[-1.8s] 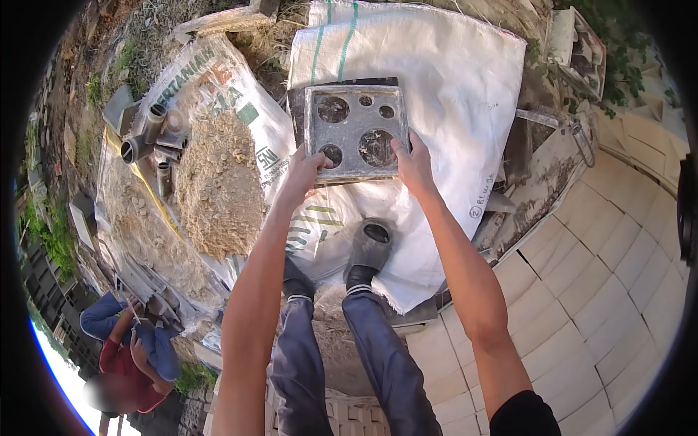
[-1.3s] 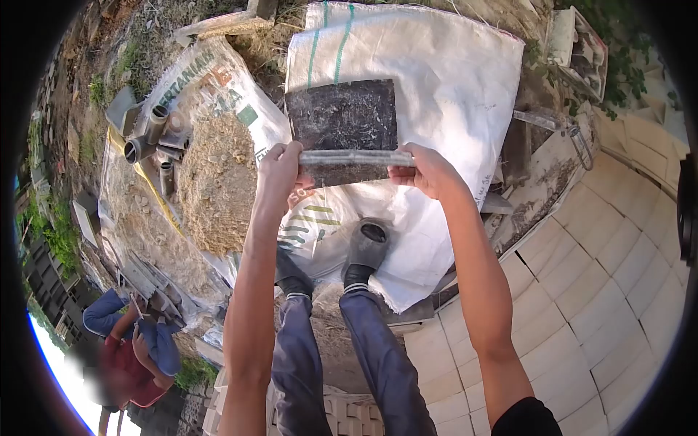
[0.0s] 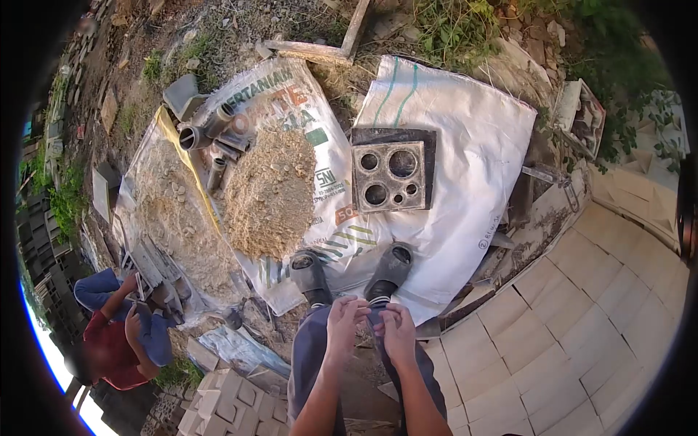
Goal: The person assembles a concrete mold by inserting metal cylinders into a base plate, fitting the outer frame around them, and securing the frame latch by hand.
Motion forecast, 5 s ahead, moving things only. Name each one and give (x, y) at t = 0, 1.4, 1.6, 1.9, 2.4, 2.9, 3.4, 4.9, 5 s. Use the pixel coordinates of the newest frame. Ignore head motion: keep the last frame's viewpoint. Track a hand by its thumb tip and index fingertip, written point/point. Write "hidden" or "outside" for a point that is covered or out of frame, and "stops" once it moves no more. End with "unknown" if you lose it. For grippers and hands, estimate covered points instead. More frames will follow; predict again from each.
square metal plate with round holes: (389, 177) (389, 177) (389, 177) (389, 177) (389, 175) (433, 201) (413, 200) (394, 166) (392, 167)
largest metal cylinder: (194, 137) (187, 141) (193, 134) (186, 154) (328, 165) (377, 151) (413, 154) stops
left hand: (352, 301)/(354, 298) (209, 144)/(185, 124) (204, 139)/(185, 124) (189, 153)/(172, 148) (305, 165)/(326, 160) (385, 170)/(375, 137) (363, 188)/(377, 182) (363, 162)/(359, 163) (362, 168)/(357, 168)
right hand: (388, 309)/(387, 304) (300, 153)/(295, 137) (313, 157)/(309, 141) (407, 160)/(407, 156) (379, 190)/(393, 173) (421, 211)/(439, 196) (404, 216)/(422, 197) (428, 186)/(425, 190) (428, 187)/(428, 190)

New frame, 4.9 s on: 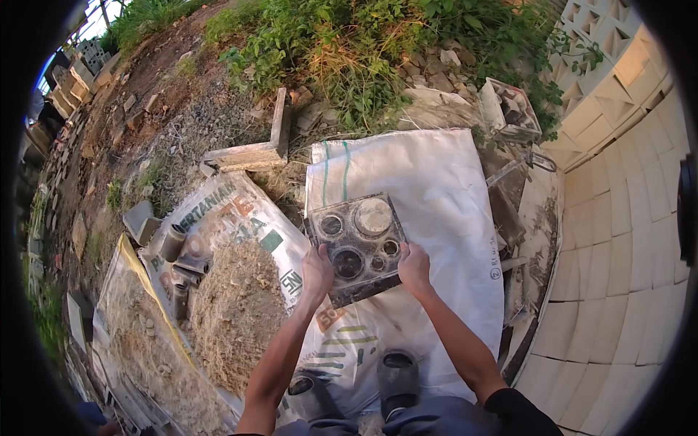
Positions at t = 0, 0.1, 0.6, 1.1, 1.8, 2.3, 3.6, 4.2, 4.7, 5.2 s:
second-largest metal cylinder: (171, 243) (171, 243) (171, 243) (189, 240) (321, 277) (304, 277) (332, 259) (346, 262) (356, 265) (354, 249)
left hand: (323, 246)/(321, 251) (324, 253)/(320, 256) (197, 254)/(183, 243) (191, 251)/(178, 230) (335, 290)/(324, 258) (322, 287)/(296, 262) (362, 267)/(330, 241) (392, 295)/(389, 270) (367, 279)/(350, 254) (360, 273)/(354, 254)
right hand: (403, 246)/(403, 254) (404, 247)/(406, 251) (236, 262)/(227, 250) (188, 250)/(193, 225) (376, 268)/(376, 261) (355, 293)/(350, 271) (365, 272)/(358, 254) (371, 275)/(363, 257) (368, 276)/(359, 258) (365, 278)/(355, 259)

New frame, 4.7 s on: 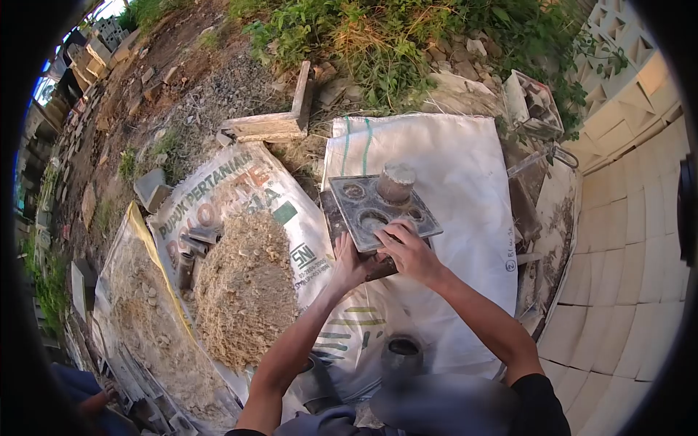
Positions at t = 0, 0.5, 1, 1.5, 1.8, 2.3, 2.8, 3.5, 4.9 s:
square metal plate with round holes: (383, 211) (382, 213) (373, 228) (373, 228) (373, 228) (373, 228) (373, 228) (373, 228) (380, 227)
second-largest metal cylinder: (371, 242) (370, 226) (370, 249) stops
medium metal cylinder: (184, 270) (184, 270) (184, 270) (184, 270) (184, 270) (196, 254) (288, 188) (297, 196) (333, 211)
left hand: (381, 258)/(365, 230) (374, 251)/(369, 231) (344, 255)/(333, 233) (350, 259)/(350, 238) (207, 245)/(202, 234) (202, 263)/(190, 245) (293, 196)/(282, 165) (311, 203)/(288, 185) (343, 221)/(345, 198)
right hand: (383, 253)/(376, 233) (380, 255)/(371, 234) (383, 275)/(382, 271) (381, 210)/(393, 178) (237, 227)/(236, 224) (208, 257)/(195, 237) (299, 168)/(295, 180) (321, 230)/(340, 216) (348, 227)/(360, 213)

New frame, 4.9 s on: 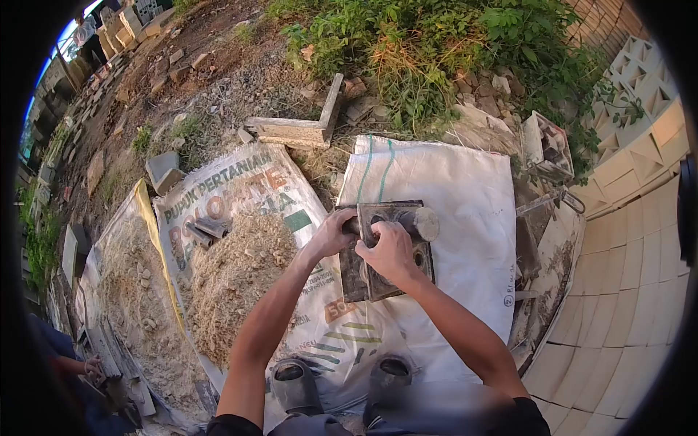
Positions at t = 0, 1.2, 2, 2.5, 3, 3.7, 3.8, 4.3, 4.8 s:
largest metal cylinder: (418, 225) (418, 225) (418, 225) (418, 225) (396, 231) (409, 222) (410, 223) (405, 220) (405, 220)
medium metal cylinder: (349, 226) (362, 223) (383, 223) (383, 223) (356, 237) (364, 215) stops
left hand: (356, 237)/(361, 215) (373, 231)/(377, 214) (371, 226)/(358, 230) (368, 229)/(359, 232) (346, 253)/(344, 233) (373, 228)/(359, 207) (373, 229)/(358, 207) (318, 232)/(316, 219) (210, 239)/(217, 222)
right hand: (362, 244)/(375, 232) (371, 265)/(385, 236) (421, 253)/(419, 247) (424, 246)/(424, 241) (399, 245)/(413, 220) (398, 234)/(427, 206) (396, 238)/(427, 208) (420, 221)/(416, 196) (231, 234)/(228, 224)

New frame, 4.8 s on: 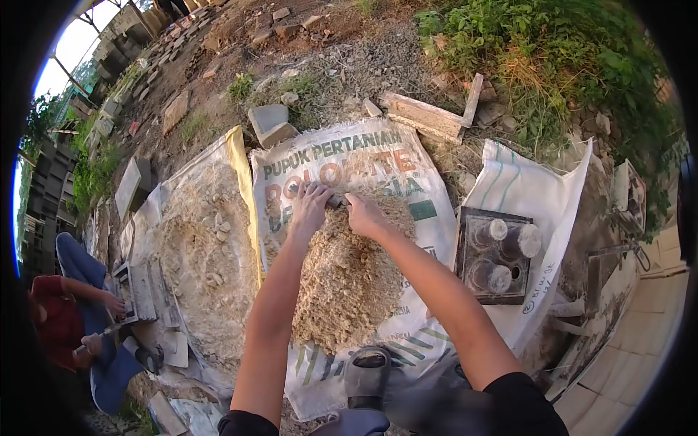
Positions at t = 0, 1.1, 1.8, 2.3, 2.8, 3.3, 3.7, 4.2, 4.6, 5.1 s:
square metal plate with round holes: (494, 255) (494, 255) (494, 255) (502, 257) (511, 257) (517, 252) (515, 252) (501, 261) stops
small metal cylinder: (333, 201) (567, 273) (548, 297) (557, 298) (541, 302) (532, 282) (535, 261) (530, 280) stops
thinnest metal cylinder: (308, 199) (308, 199) (308, 199) (308, 199) hidden hidden hidden hidden hidden (333, 197)
left hand: (319, 207)/(332, 191) (566, 275)/(556, 261) (504, 296)/(505, 292) (512, 298)/(515, 292) (522, 297)/(528, 292) (532, 289)/(534, 286) (529, 293)/(534, 289) (506, 317)/(514, 311) (406, 254)/(418, 245) (327, 206)/(336, 192)
right hand: (349, 207)/(346, 197) (551, 285)/(550, 274) (550, 289)/(545, 282) (542, 308)/(554, 286) (529, 305)/(525, 307) (516, 278)/(518, 268) (523, 274)/(523, 265) (552, 279)/(555, 274) (449, 218)/(444, 212) (344, 206)/(342, 191)

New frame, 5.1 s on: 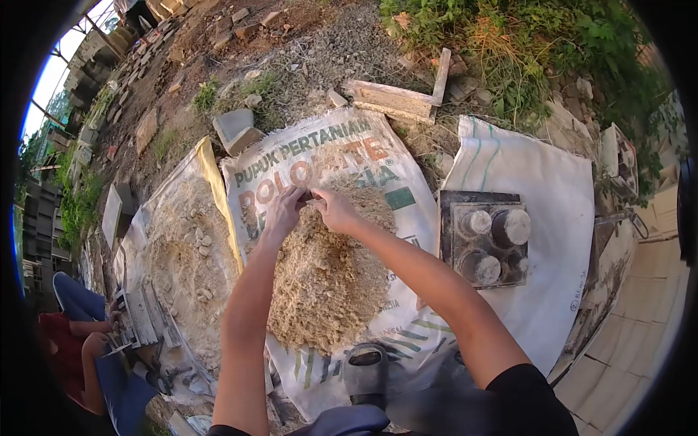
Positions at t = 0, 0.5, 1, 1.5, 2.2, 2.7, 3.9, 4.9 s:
square metal plate with round holes: (489, 244) (489, 244) (489, 244) (495, 244) (503, 243) (506, 242) (486, 243) (477, 242)
second-largest metal cylinder: (481, 268) (481, 268) (481, 268) (481, 268) (481, 268) (481, 268) (474, 249) (462, 264)
small metal cylinder: (517, 263) (517, 263) (517, 263) (517, 263) (517, 263) (517, 263) (517, 243) (501, 260)
thinnest metal cylinder: (305, 196) (435, 218) (529, 313) (511, 300) (520, 291) (530, 270) (545, 283) (545, 283)
left hand: (301, 206)/(308, 191) (395, 186)/(398, 193) (486, 300)/(503, 283) (485, 291)/(487, 285) (493, 285)/(497, 282) (499, 281)/(500, 280) (484, 269)/(487, 237) (461, 213)/(444, 222)
right hand: (316, 205)/(313, 189) (436, 228)/(442, 209) (505, 310)/(504, 309) (486, 301)/(493, 292) (490, 284)/(500, 273) (495, 273)/(502, 263) (509, 248)/(521, 245) (514, 235)/(513, 240)

